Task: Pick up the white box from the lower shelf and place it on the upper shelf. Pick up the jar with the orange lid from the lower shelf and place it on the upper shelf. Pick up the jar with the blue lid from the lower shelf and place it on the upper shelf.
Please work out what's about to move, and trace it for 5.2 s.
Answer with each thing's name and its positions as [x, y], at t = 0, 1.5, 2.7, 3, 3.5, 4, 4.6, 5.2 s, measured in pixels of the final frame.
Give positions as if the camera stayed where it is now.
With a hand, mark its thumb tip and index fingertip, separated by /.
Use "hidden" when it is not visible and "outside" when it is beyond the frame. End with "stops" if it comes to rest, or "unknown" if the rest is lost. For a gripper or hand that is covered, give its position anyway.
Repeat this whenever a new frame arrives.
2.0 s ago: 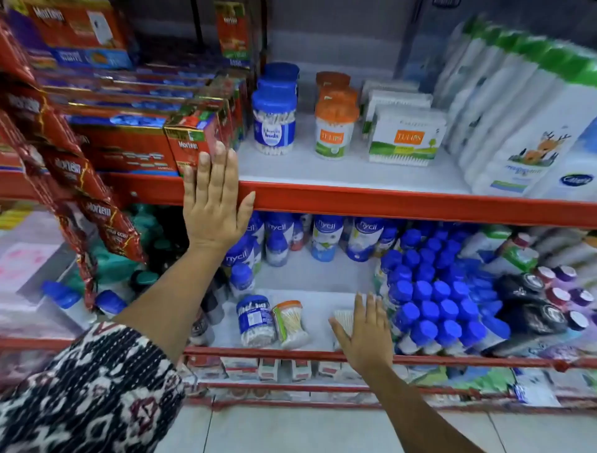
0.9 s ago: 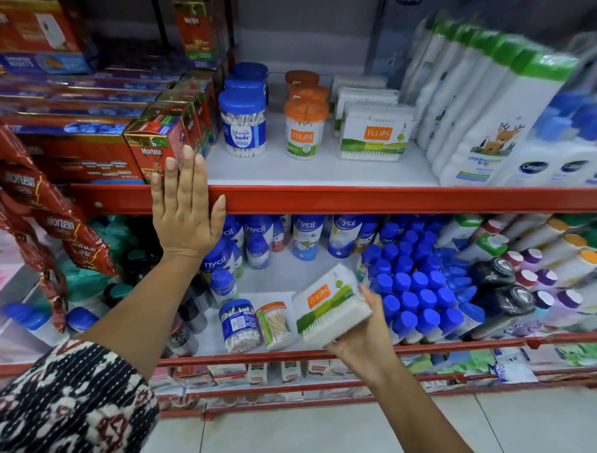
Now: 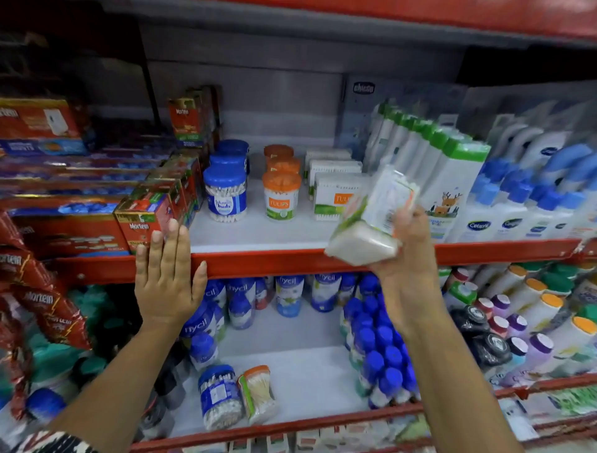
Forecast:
white Tulips cotton swab box: [373, 217] [347, 213] stops
Tulips jar with orange lid: [257, 393] [257, 389] [316, 344] [294, 250] [269, 207] [271, 205] [272, 212] [271, 214]
right hand: [392, 210]/[380, 192] [260, 424]/[254, 360] [319, 387]/[301, 311] [292, 300]/[307, 216] [271, 248]/[261, 189] [279, 254]/[262, 202] [289, 224]/[265, 209] [220, 362]/[229, 338]

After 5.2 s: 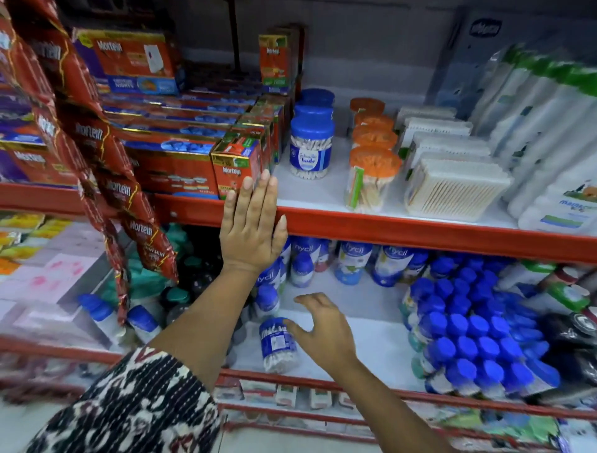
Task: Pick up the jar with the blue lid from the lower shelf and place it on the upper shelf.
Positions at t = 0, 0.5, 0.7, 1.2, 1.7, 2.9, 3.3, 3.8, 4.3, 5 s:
Johnson's buds jar with blue lid: [277, 345] [274, 347] [286, 329] [380, 307] [405, 281] [295, 168] [304, 172] [304, 174] [307, 173] [302, 174]
left hand: [279, 215]/[268, 178] [278, 218]/[266, 182] [277, 216]/[266, 181] [272, 214]/[260, 178] [273, 205]/[260, 168] [280, 213]/[260, 176] stops
right hand: [286, 321]/[295, 300] [257, 336]/[272, 326] [275, 319]/[287, 313] [411, 293]/[379, 288] [435, 261]/[412, 258] [272, 162]/[308, 126] [272, 147]/[316, 120] [279, 161]/[300, 136] [287, 159]/[287, 124] [303, 161]/[278, 133]

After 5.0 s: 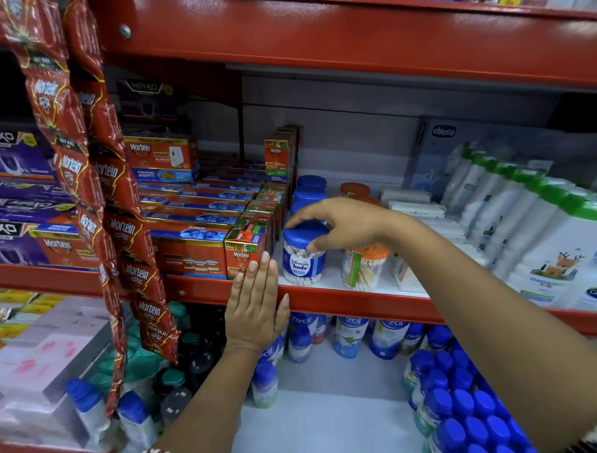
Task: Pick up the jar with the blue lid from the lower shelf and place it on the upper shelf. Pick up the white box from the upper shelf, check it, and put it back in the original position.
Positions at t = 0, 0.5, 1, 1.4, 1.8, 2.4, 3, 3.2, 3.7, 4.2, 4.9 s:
white Tulips cotton swab box: [424, 269] [424, 269] [424, 269] [424, 269] [424, 269] [445, 268] [457, 279] [465, 269] [480, 247] [481, 265] [463, 255]
Tulips jar with orange lid: [365, 264] [367, 261] [369, 257] [369, 260] [371, 261] [411, 259] stops
left hand: [283, 291]/[268, 258] [283, 291]/[270, 257] [284, 291]/[270, 258] [283, 291]/[269, 258] [283, 290]/[268, 256] [438, 257]/[421, 252] [444, 244]/[424, 289] [442, 264]/[434, 254] [460, 277]/[444, 231] [494, 251]/[505, 224] [450, 263]/[448, 239]
right hand: [307, 246]/[284, 221] [353, 261]/[351, 227] [361, 256]/[350, 224] [365, 255]/[346, 228] [370, 253]/[355, 221] [463, 249]/[473, 240] [484, 301]/[513, 260] [507, 298]/[526, 284] [508, 285]/[544, 246] [505, 269]/[535, 206] [494, 260]/[490, 246]

